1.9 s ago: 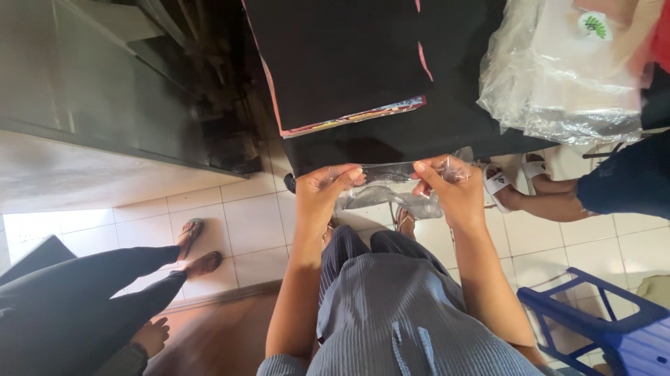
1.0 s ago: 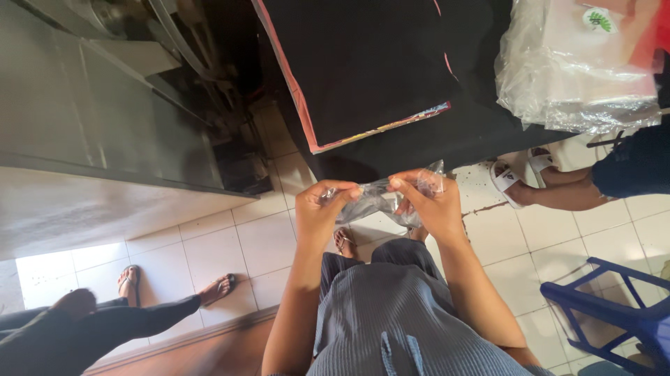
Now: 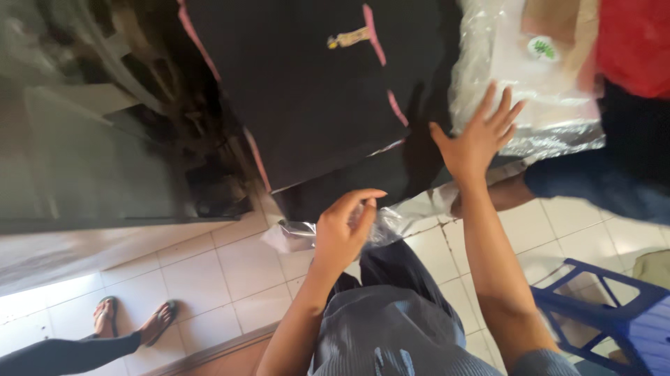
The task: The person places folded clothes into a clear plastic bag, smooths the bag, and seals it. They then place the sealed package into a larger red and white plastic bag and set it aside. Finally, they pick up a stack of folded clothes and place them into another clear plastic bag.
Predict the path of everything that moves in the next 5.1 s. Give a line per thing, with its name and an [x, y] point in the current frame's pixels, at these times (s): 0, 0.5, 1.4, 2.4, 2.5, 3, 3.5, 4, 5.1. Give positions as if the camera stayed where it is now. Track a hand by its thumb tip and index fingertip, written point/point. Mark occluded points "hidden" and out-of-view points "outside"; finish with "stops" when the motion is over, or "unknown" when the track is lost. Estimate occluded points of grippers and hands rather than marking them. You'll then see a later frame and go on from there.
clear plastic bag: [372, 225] [334, 236] [369, 236] [387, 222] [385, 226] [378, 232] [384, 250] [388, 257] [343, 241]
pack of clear bags with green logo: [529, 57] [500, 64] [443, 108] [479, 47] [479, 47] [479, 47] hidden hidden [404, 238]
red plastic bag: [634, 42] [634, 42] [550, 64] [411, 76] [416, 83] [420, 94] [358, 104] [358, 104] [462, 244]
white plastic bag: hidden hidden hidden [562, 26] [562, 26] [567, 10] [494, 55] [421, 99] [437, 100]
left hand: [370, 203]/[377, 195] [404, 195]/[398, 179] [406, 167]/[396, 148] [435, 150]/[419, 119] [437, 154]/[412, 136] [421, 173]/[411, 121] [385, 202]/[385, 197] [374, 176]/[352, 179] [398, 175]/[376, 143]
right hand: [437, 127]/[497, 85] [461, 136]/[470, 98] [508, 99]/[564, 46] [440, 142]/[451, 96] [527, 68]/[567, 41] [563, 29]/outside unknown

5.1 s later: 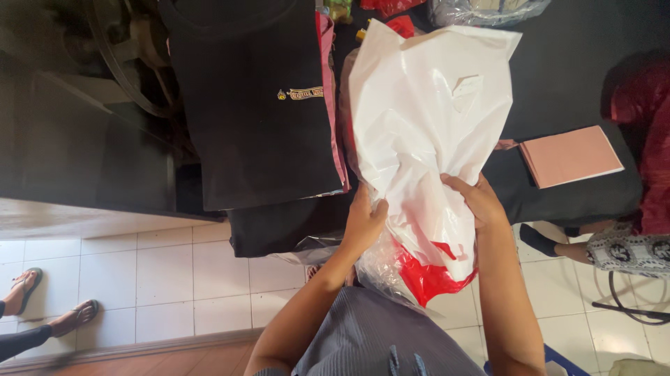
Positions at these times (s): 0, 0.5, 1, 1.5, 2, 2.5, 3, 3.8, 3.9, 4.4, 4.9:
clear plastic bag: [319, 251] [294, 262] [200, 212] [217, 78] [244, 87] [270, 116] [284, 132] [286, 133] [290, 135] [284, 131] [291, 128]
pack of clear bags with green logo: [377, 261] [360, 237] [340, 83] [256, 57] hidden hidden hidden hidden hidden hidden hidden
red plastic bag: [427, 277] [356, 119] [430, 105] [313, 32] [287, 5] [297, 30] [303, 39] stops
white plastic bag: [429, 141] [456, 137] outside outside outside outside outside outside outside outside outside
left hand: [383, 201]/[369, 167] [374, 216]/[337, 180] outside outside outside outside [263, 23]/outside [265, 26]/outside [264, 26]/outside [257, 22]/outside [272, 5]/outside
right hand: [446, 178]/[451, 164] [462, 194]/[456, 175] outside outside outside outside outside outside outside outside outside

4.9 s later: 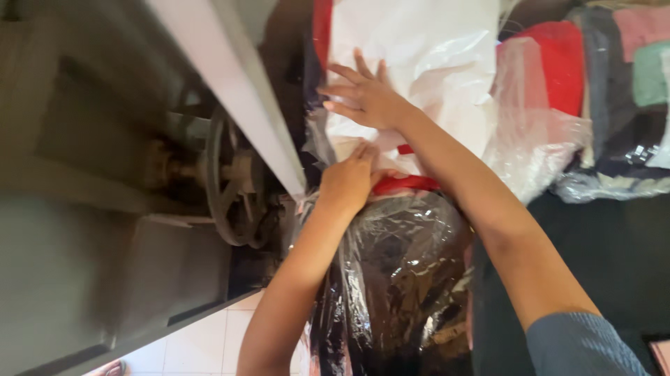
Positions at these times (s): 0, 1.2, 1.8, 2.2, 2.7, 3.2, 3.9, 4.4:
clear plastic bag: [393, 280] [375, 299] [384, 289] [388, 287] [414, 297] [375, 283] [455, 302] [463, 307]
white plastic bag: [414, 73] [363, 86] [366, 79] [370, 79] [385, 85] stops
wrapped clothes bundle with receipt: [626, 102] [626, 102] [626, 102] [626, 102] [649, 108] [627, 88] [632, 103] [577, 105]
red wrapped package: [553, 78] [553, 78] [543, 90] [522, 67] [548, 88] stops
crumpled translucent plastic bag: [529, 125] [476, 105] [479, 110] stops
left hand: [383, 170]/[368, 146] [393, 188]/[398, 143] [396, 183]/[400, 143] [400, 182]/[401, 142] [450, 173]/[443, 134] [593, 188]/[545, 191] [588, 175]/[539, 164] [535, 170]/[492, 166]
right hand: [331, 111]/[327, 97] [461, 121]/[491, 93] [513, 115]/[565, 87] [491, 107]/[513, 76] [589, 168]/[648, 171] [669, 160]/outside outside [662, 142]/[642, 128]

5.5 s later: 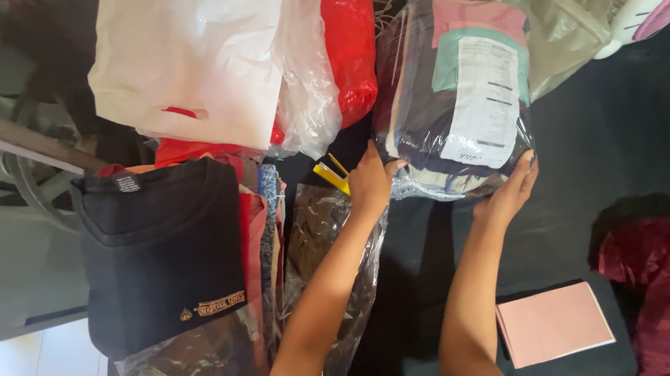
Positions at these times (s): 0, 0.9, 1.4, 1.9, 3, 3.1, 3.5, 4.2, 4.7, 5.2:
clear plastic bag: [298, 287] [295, 287] [267, 281] [278, 276] [318, 282] [317, 281] [311, 277] [318, 256] [303, 261] [314, 258]
wrapped clothes bundle with receipt: [459, 99] [459, 87] [462, 90] [462, 90] [456, 111] [459, 117] [454, 124] [457, 110] [382, 51] [377, 62]
red wrapped package: [349, 57] [349, 57] [346, 29] [373, 45] [370, 63] [370, 63] [370, 63] [370, 63] hidden hidden
crumpled translucent plastic bag: [306, 86] [306, 86] [308, 47] [329, 66] [297, 96] stops
left hand: [404, 161]/[368, 140] [405, 161]/[368, 138] [318, 110]/[312, 62] [347, 113]/[350, 77] [392, 158]/[395, 129] [388, 160]/[394, 133] [412, 135]/[381, 113] [475, 151]/[435, 94] [372, 98]/[329, 45] [343, 83]/[324, 67]
right hand: [531, 156]/[528, 144] [461, 149]/[487, 128] [328, 54]/[365, 7] [376, 97]/[388, 67] [503, 140]/[529, 124] [513, 146]/[531, 134] [528, 132]/[523, 127] [537, 168]/[517, 149] [489, 84]/[471, 75] [457, 72]/[443, 73]

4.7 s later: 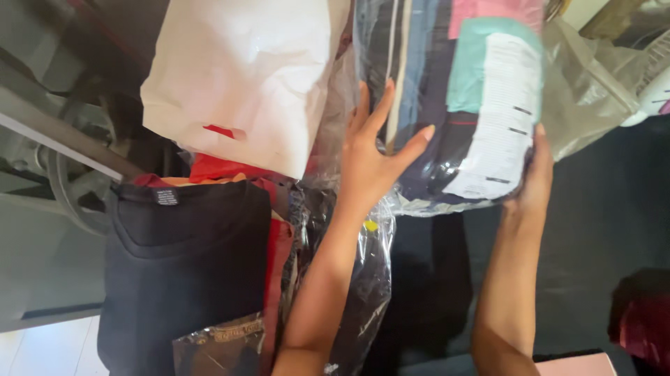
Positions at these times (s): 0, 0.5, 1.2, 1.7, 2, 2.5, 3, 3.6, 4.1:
clear plastic bag: [340, 292] [343, 286] [316, 305] [332, 337] [311, 365] outside outside outside outside
wrapped clothes bundle with receipt: [448, 99] [434, 104] [441, 120] [383, 203] [383, 203] [383, 203] hidden hidden hidden
left hand: [428, 139]/[391, 86] [393, 117]/[374, 99] [376, 129]/[374, 113] [411, 199]/[420, 182] [411, 299]/[389, 235] outside/[302, 368] outside outside outside
right hand: [541, 134]/[521, 121] [505, 116]/[489, 114] [522, 126]/[516, 120] [394, 274]/[388, 262] [399, 306]/[392, 294] outside outside outside outside

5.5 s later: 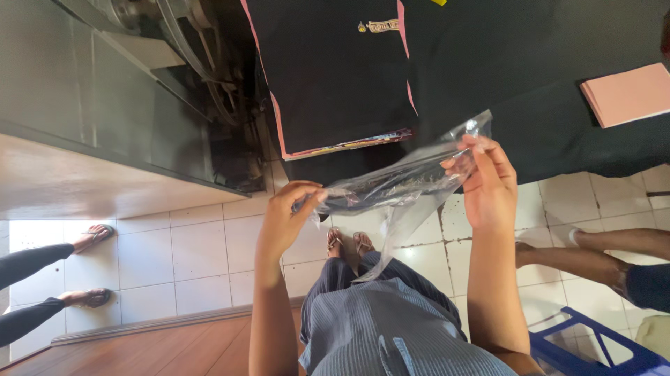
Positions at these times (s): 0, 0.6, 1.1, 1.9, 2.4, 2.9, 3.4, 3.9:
clear plastic bag: [403, 188] [402, 183] [410, 192] [404, 205] [395, 208] [396, 197] [386, 227] [359, 210]
left hand: [323, 195]/[322, 188] [322, 187]/[319, 179] [326, 191]/[326, 180] [329, 202]/[323, 191] [323, 206]/[307, 203] [342, 162]/[358, 173] [359, 164]/[367, 192] [305, 205]/[309, 200]
right hand: [482, 149]/[472, 142] [508, 154]/[471, 140] [484, 152]/[481, 151] [475, 165]/[464, 150] [461, 182]/[456, 174] [411, 179]/[411, 180] [359, 196]/[372, 204] [422, 191]/[425, 190]

